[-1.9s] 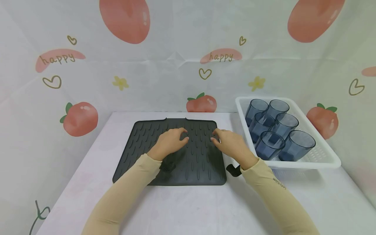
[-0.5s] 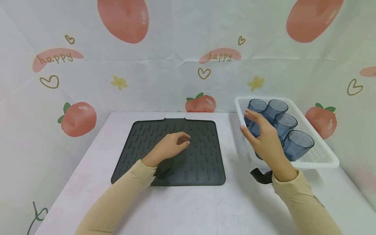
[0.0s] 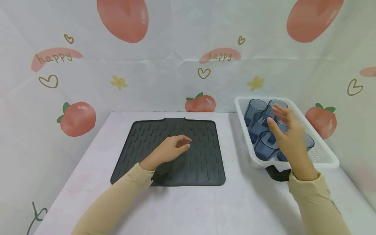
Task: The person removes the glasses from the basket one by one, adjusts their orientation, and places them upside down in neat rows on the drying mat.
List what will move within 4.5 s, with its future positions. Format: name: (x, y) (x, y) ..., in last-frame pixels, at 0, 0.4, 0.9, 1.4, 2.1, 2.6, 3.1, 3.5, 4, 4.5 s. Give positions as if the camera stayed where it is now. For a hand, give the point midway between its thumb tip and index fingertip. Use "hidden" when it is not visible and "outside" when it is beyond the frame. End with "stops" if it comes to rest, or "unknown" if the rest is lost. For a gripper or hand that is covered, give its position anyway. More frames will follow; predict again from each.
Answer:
translucent blue drinking glass: (307, 142) (307, 142) (307, 142) (307, 142) (307, 142) (307, 142) (307, 142) (307, 142) (294, 144) (294, 144)
right hand: (271, 111) (291, 109) (308, 112) (310, 120) (304, 130) (302, 133) (301, 135) (300, 136) stops

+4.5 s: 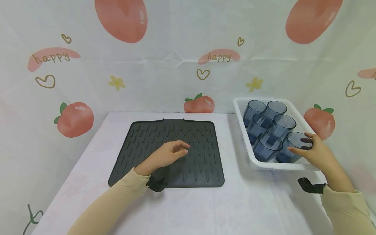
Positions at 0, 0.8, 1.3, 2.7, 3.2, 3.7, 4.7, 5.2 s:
translucent blue drinking glass: (294, 148) (296, 147) (302, 142) (313, 127) (315, 121) (306, 117) (265, 126) (245, 134)
right hand: (299, 140) (300, 139) (304, 134) (322, 121) (324, 116) (318, 113) (275, 122) (253, 130)

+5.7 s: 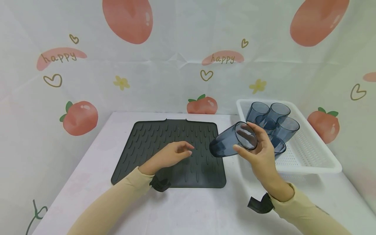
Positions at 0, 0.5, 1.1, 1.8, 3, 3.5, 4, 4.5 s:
translucent blue drinking glass: (233, 140) (223, 144) (218, 145) (215, 144) (214, 143) (211, 142) (208, 143) (205, 141)
left hand: (190, 152) (193, 154) (197, 152) (200, 150) (202, 149) (199, 146) (196, 144) (192, 138)
right hand: (240, 136) (230, 140) (225, 141) (225, 140) (226, 137) (226, 137) (224, 140) (226, 142)

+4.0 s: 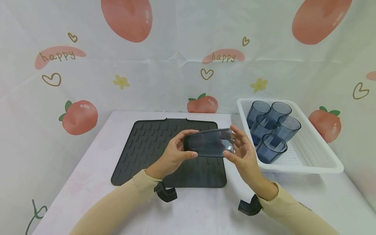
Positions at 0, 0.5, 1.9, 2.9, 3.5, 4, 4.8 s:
translucent blue drinking glass: (209, 143) (206, 141) (197, 141) (187, 136) (175, 127) (161, 119) (151, 120)
left hand: (196, 144) (193, 138) (187, 134) (178, 128) (168, 118) (156, 110) (146, 111)
right hand: (224, 140) (226, 142) (215, 174) (216, 180) stops

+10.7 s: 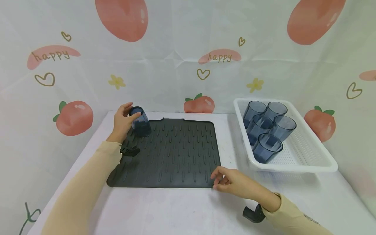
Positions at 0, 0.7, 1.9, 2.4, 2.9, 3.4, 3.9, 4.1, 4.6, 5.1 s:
left hand: (133, 107) (141, 104) (179, 132) (187, 148) (192, 162) (194, 169) stops
right hand: (212, 185) (211, 186) (211, 185) (211, 186) (212, 185) (211, 185) (213, 183) (215, 177) (230, 152) (254, 135)

